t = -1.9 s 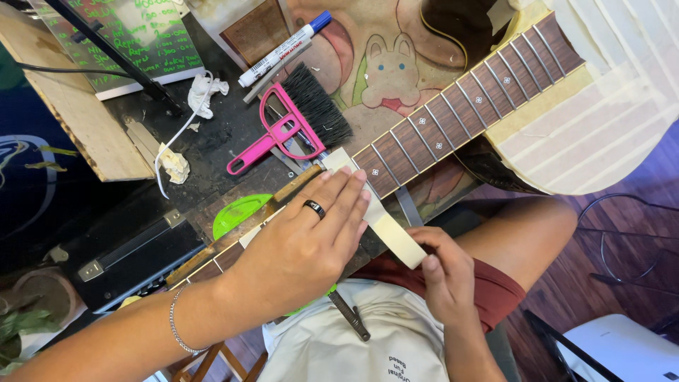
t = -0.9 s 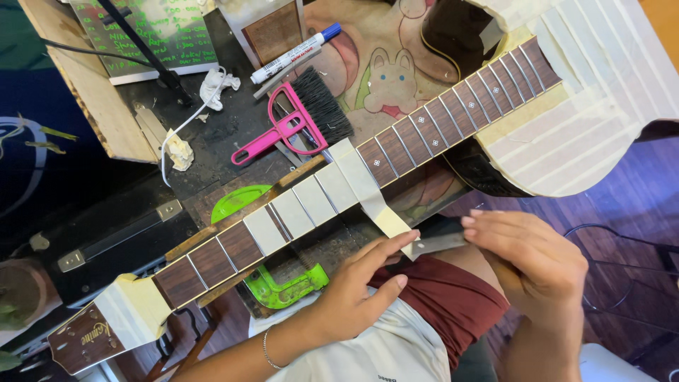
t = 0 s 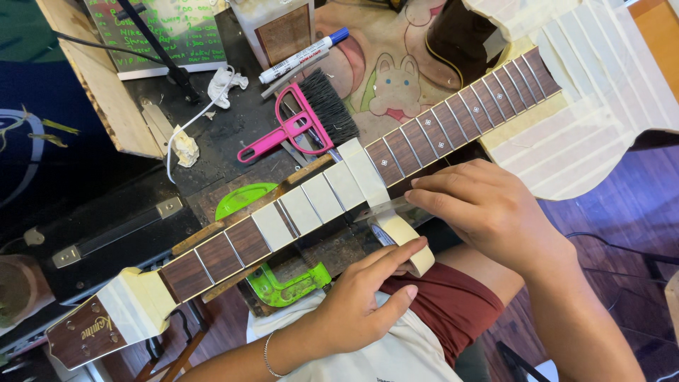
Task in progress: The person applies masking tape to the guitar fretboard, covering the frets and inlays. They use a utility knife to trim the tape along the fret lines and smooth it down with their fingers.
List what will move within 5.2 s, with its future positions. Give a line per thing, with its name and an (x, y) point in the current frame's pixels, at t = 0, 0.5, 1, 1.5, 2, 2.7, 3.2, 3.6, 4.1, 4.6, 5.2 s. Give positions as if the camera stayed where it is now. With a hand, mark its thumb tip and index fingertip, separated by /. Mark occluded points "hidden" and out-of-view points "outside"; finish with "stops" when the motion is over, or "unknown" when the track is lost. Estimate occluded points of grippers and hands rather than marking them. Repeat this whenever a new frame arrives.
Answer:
roll of masking tape: (405, 245) (406, 245) (405, 264) (385, 250) (396, 256) (371, 229) (363, 232) stops
steel utility knife blade: (388, 207) (378, 207) (413, 205) (406, 200) (405, 202) (405, 202) (405, 202) hidden hidden hidden hidden
left hand: (410, 289)/(425, 242) (413, 291)/(428, 244) (419, 300)/(435, 271) (403, 287)/(394, 272) (385, 289)/(385, 300) (355, 200)/(358, 176) (355, 190)/(356, 153) (346, 184)/(341, 131) (345, 189)/(339, 134) stops
right hand: (432, 198)/(412, 194) (408, 208)/(395, 201) (460, 208)/(446, 202) (427, 201)/(424, 185) (427, 255)/(418, 207) (333, 262)/(330, 234) (393, 191)/(415, 215) (370, 195)/(419, 212) (365, 177)/(407, 186) (358, 164)/(408, 173) (361, 166)/(407, 172)

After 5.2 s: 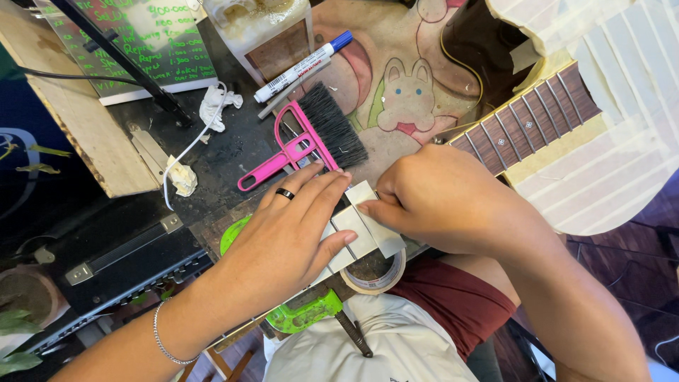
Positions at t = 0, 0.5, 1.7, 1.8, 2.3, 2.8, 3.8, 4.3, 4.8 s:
left hand: (355, 238)/(347, 178) (354, 239)/(344, 178) (357, 238)/(350, 183) (358, 236)/(351, 182) (357, 237)/(350, 182) (359, 241)/(351, 188) (373, 231)/(368, 207) (378, 239)/(375, 208) (357, 252)/(360, 215)
right hand: (368, 206)/(419, 215) (394, 241)/(442, 243) (376, 227)/(415, 236) (364, 206)/(402, 218) (363, 203)/(407, 218) (367, 212)/(418, 223) (420, 228)/(430, 213) (414, 228)/(426, 219) (442, 322)/(442, 297)

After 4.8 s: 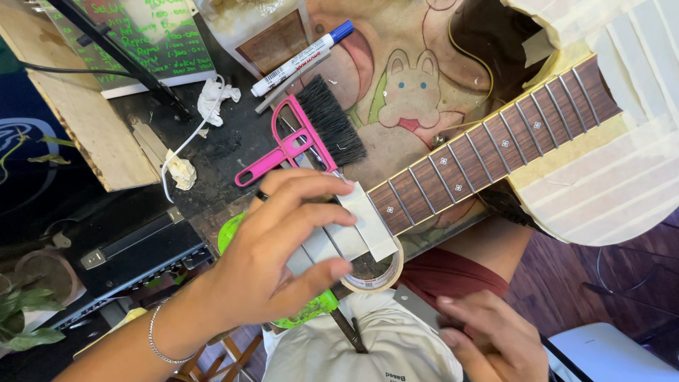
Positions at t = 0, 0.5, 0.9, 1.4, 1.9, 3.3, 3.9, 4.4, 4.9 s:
steel utility knife blade: (422, 309) (379, 279) (371, 226) (367, 223) (362, 222) (376, 243) (388, 260) stops
left hand: (343, 263)/(351, 222) (338, 256)/(339, 253) (326, 211)/(323, 203) (330, 218)/(328, 203) stops
right hand: (440, 330)/(442, 304) (388, 302)/(386, 270) (397, 263)/(390, 229) (392, 258)/(385, 223) (391, 258)/(379, 222) (408, 281)/(393, 246) (422, 302)/(406, 266) (428, 307)/(408, 268) (426, 311)/(407, 272)

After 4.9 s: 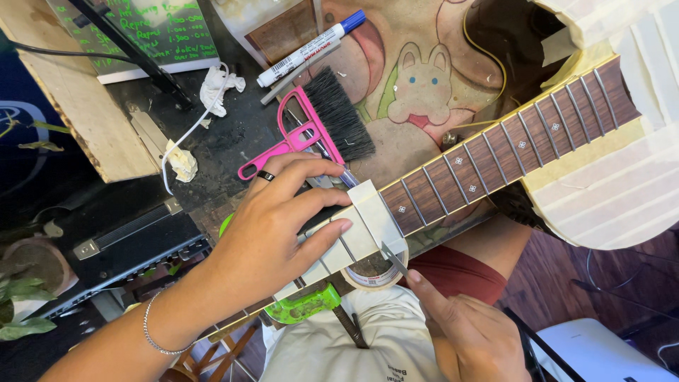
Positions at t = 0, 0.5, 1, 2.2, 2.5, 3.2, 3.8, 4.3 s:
steel utility knife blade: (398, 265) (397, 265) (406, 270) (415, 274) (411, 270) (424, 270) (482, 230) (478, 218)
left hand: (348, 221)/(347, 203) (348, 226)/(347, 205) (348, 229)/(348, 209) (353, 237)/(342, 210) (384, 267)/(379, 266) (384, 251)/(376, 248) (387, 264)/(390, 250) (382, 256)/(393, 242)
right hand: (439, 313)/(420, 273) (428, 308)/(415, 278) (436, 308)/(425, 285) (448, 306)/(433, 284) (435, 300)/(427, 276) (448, 298)/(441, 276) (413, 259)/(449, 227) (409, 245)/(441, 230)

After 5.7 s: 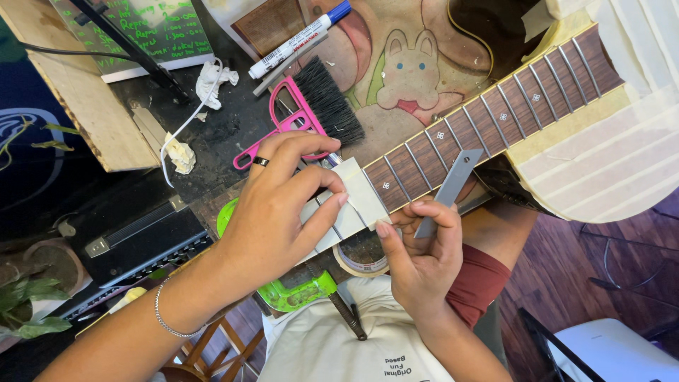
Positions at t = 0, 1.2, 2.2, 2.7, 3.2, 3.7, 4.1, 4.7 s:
steel utility knife blade: (450, 191) (439, 190) (440, 191) (466, 205) (469, 233) (439, 211) (432, 217) (426, 208)
thin sliver of masking tape: (351, 208) (315, 155) (297, 160) hidden hidden hidden hidden hidden
left hand: (342, 193)/(337, 193) (297, 140)/(297, 146) (303, 157)/(317, 151) (329, 181)/(338, 169) (373, 227)/(351, 175) (395, 221)/(351, 180) (401, 229)/(351, 184) (375, 230)/(355, 152)
right hand: (383, 226)/(417, 210) (381, 224)/(408, 215) (389, 222)/(411, 216) (407, 227)/(426, 232) (441, 255)/(436, 256) (423, 235)/(419, 227) (419, 247)/(458, 199) (489, 234)/(499, 216)

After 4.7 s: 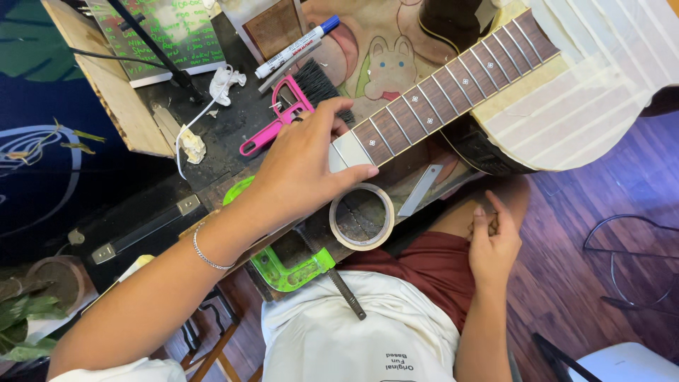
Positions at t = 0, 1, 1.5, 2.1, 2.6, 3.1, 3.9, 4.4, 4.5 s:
left hand: (369, 175)/(349, 107) (342, 126)/(346, 126) (309, 116)/(336, 108) (313, 129)/(338, 130) (157, 114)/(141, 104) (168, 148)/(154, 116) (172, 154)/(154, 105) (176, 145)/(150, 85) (178, 145)/(149, 86)
right hand: (479, 210)/(486, 193) (457, 205)/(459, 197) (445, 208)/(449, 200) (442, 209)/(444, 202) (442, 212)/(441, 203) stops

